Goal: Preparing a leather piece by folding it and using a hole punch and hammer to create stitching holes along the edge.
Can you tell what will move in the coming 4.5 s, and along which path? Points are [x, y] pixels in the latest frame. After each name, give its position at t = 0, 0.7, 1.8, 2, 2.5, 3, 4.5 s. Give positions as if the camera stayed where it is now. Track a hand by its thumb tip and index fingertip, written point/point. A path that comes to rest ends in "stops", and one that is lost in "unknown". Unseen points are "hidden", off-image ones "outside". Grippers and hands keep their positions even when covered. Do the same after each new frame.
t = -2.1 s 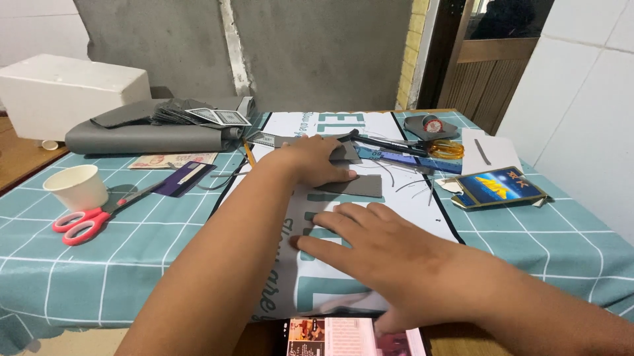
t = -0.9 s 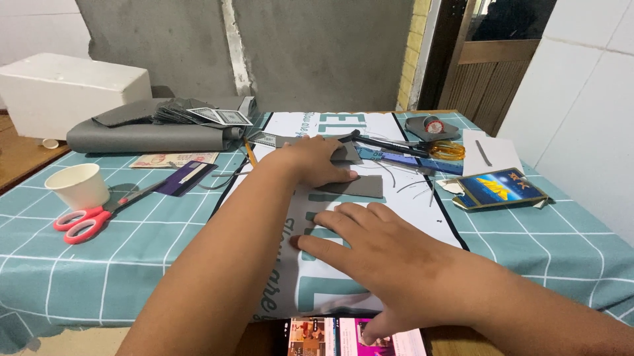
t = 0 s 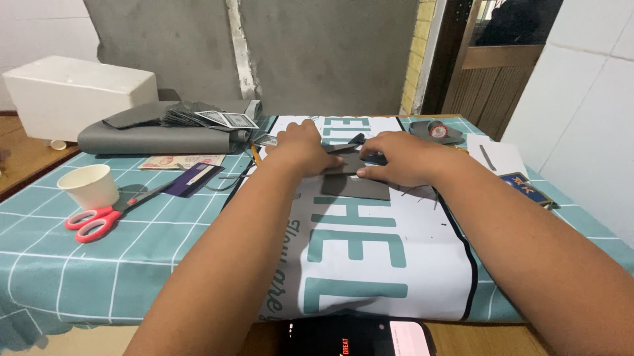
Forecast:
large folded gray leather piece: [345, 161] [348, 139] [368, 107] [369, 107] [370, 107] [374, 112] [365, 121]
left hand: [338, 159]/[310, 138] [339, 127]/[335, 111] [352, 96]/[355, 105] [362, 92]/[361, 109] [360, 96]/[356, 105] [362, 104]/[358, 114] [316, 88]/[330, 105]
right hand: [362, 169]/[362, 155] [369, 133]/[379, 107] [370, 106]/[368, 105] [372, 98]/[368, 100] [360, 94]/[370, 114] [365, 97]/[374, 105] [387, 80]/[388, 101]

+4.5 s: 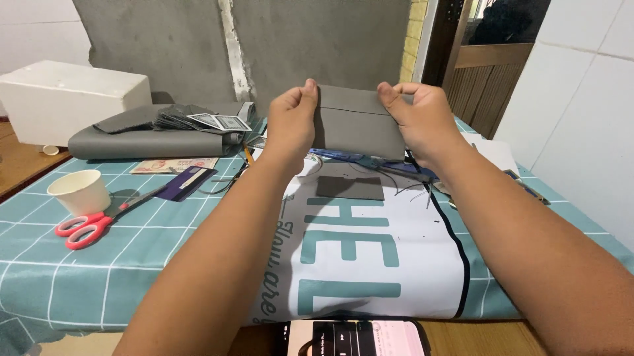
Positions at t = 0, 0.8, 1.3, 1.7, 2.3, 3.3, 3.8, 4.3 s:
large folded gray leather piece: [358, 122] [358, 128] [356, 113] [312, 156] [315, 165] [327, 144] [327, 126] [347, 150]
left hand: [308, 89]/[323, 105] [309, 89]/[319, 111] [310, 83]/[321, 106] [255, 101]/[271, 105] [326, 164]/[321, 151] [324, 153]/[324, 106] [319, 129]/[314, 121] [321, 141]/[322, 140]
right hand: [379, 80]/[380, 101] [410, 93]/[390, 111] [405, 62]/[393, 82] [408, 151]/[381, 134] [314, 154]/[312, 145] [356, 136]/[351, 136] [364, 115]/[358, 125] [359, 124]/[357, 126]

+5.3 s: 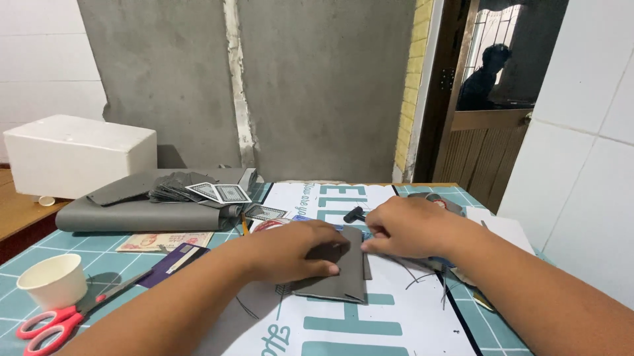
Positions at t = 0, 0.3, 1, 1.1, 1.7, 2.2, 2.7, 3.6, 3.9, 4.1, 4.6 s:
large folded gray leather piece: [339, 263] [321, 258] [320, 249] [316, 245] [335, 237] [342, 247] [334, 243] [344, 236] [348, 260] stops
thin metal hole punch: hidden hidden hidden hidden hidden [397, 220] [402, 220] [406, 223] [415, 183] [405, 173] [380, 234]
left hand: [343, 269]/[348, 244] [317, 252]/[322, 227] [321, 250]/[342, 241] [321, 265]/[345, 233] [325, 243]/[354, 226] [332, 278]/[345, 239] [319, 269]/[330, 235] [327, 268]/[354, 202] [324, 220]/[339, 213] [326, 236]/[330, 226] [319, 279]/[331, 250]
right hand: [368, 244]/[392, 244] [332, 291]/[367, 271] [321, 244]/[344, 252] [325, 241]/[337, 250] [377, 263]/[387, 272] [404, 233]/[419, 230] [413, 219]/[422, 224] [427, 227]/[424, 236] [414, 176]/[404, 184] [400, 160]/[390, 170] [383, 265]/[371, 252]

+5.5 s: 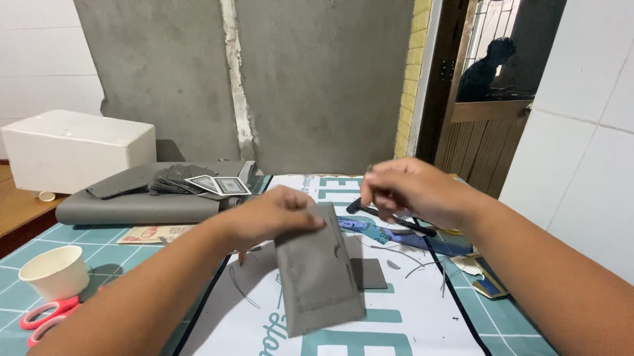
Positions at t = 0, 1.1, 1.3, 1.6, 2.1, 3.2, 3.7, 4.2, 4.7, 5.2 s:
large folded gray leather piece: [317, 269] [323, 253] [333, 251] [331, 251] [312, 262] [305, 275] [307, 278] [305, 280] stops
small notched gray leather piece: [367, 274] [371, 275] [384, 272] [395, 279] [399, 251] stops
thin metal hole punch: [372, 183] [387, 230] [395, 221] [390, 232] [372, 202] [336, 256] [335, 257] [336, 261] [333, 266] [333, 260]
left hand: [320, 225]/[320, 228] [322, 257]/[335, 233] [322, 256]/[335, 237] [324, 273]/[333, 227] [319, 267]/[325, 244] [329, 289]/[329, 245] [327, 291]/[326, 247] [327, 288]/[329, 242] [331, 267]/[338, 257] [339, 249]/[343, 222]
right hand: [365, 174]/[363, 206] [383, 268]/[403, 252] [392, 256]/[413, 245] [392, 272]/[409, 253] [360, 193]/[356, 211] [328, 249]/[328, 265] [326, 249]/[326, 262] [327, 261]/[328, 277] [323, 259]/[328, 277] [325, 251]/[335, 273]

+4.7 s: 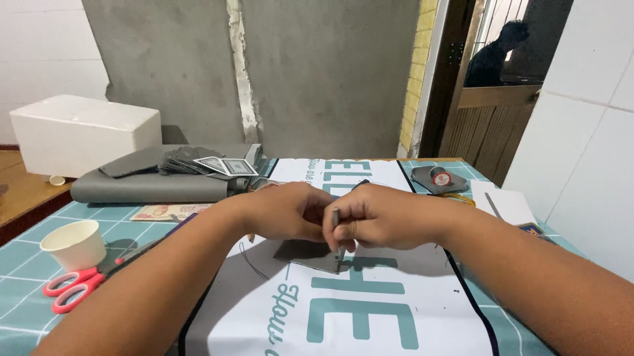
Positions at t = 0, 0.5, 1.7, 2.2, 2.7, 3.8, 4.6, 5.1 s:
thin metal hole punch: [338, 240] [338, 235] [344, 214] stops
small black hammer: [363, 184] [363, 184] [389, 198] [383, 167] [379, 147] [399, 149] [419, 97] [412, 48]
left hand: [336, 242]/[343, 234] [344, 224]/[348, 199] [349, 213]/[347, 213] [350, 216]/[349, 214] [350, 218]/[348, 214] [349, 221]/[348, 217] [349, 223]/[348, 220] [351, 218]/[338, 219]
right hand: [329, 234]/[333, 251] [331, 227]/[340, 248] [404, 200]/[407, 198] [403, 170]/[413, 188] [402, 156]/[397, 167] [419, 140]/[422, 172] [428, 118]/[415, 128] [434, 104]/[435, 115]

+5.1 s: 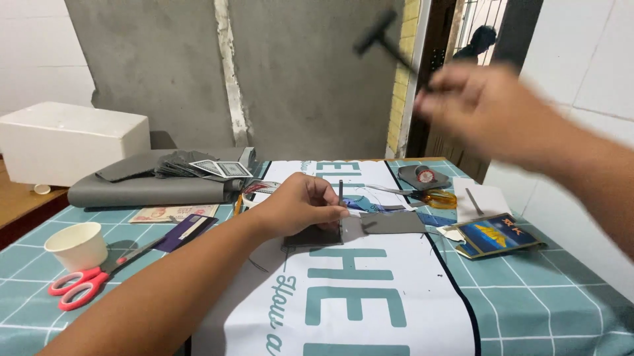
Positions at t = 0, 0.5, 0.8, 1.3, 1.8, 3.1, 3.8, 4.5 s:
small black hammer: [398, 56] [374, 153] [372, 168] [373, 169] [384, 104] [372, 177] [375, 174] [378, 171]
right hand: [419, 106]/[420, 116] [413, 164]/[402, 183] [411, 175]/[398, 194] [408, 173]/[393, 191] [435, 125]/[422, 125] [391, 195]/[416, 219] [459, 82]/[451, 98] [445, 202]/[423, 215]

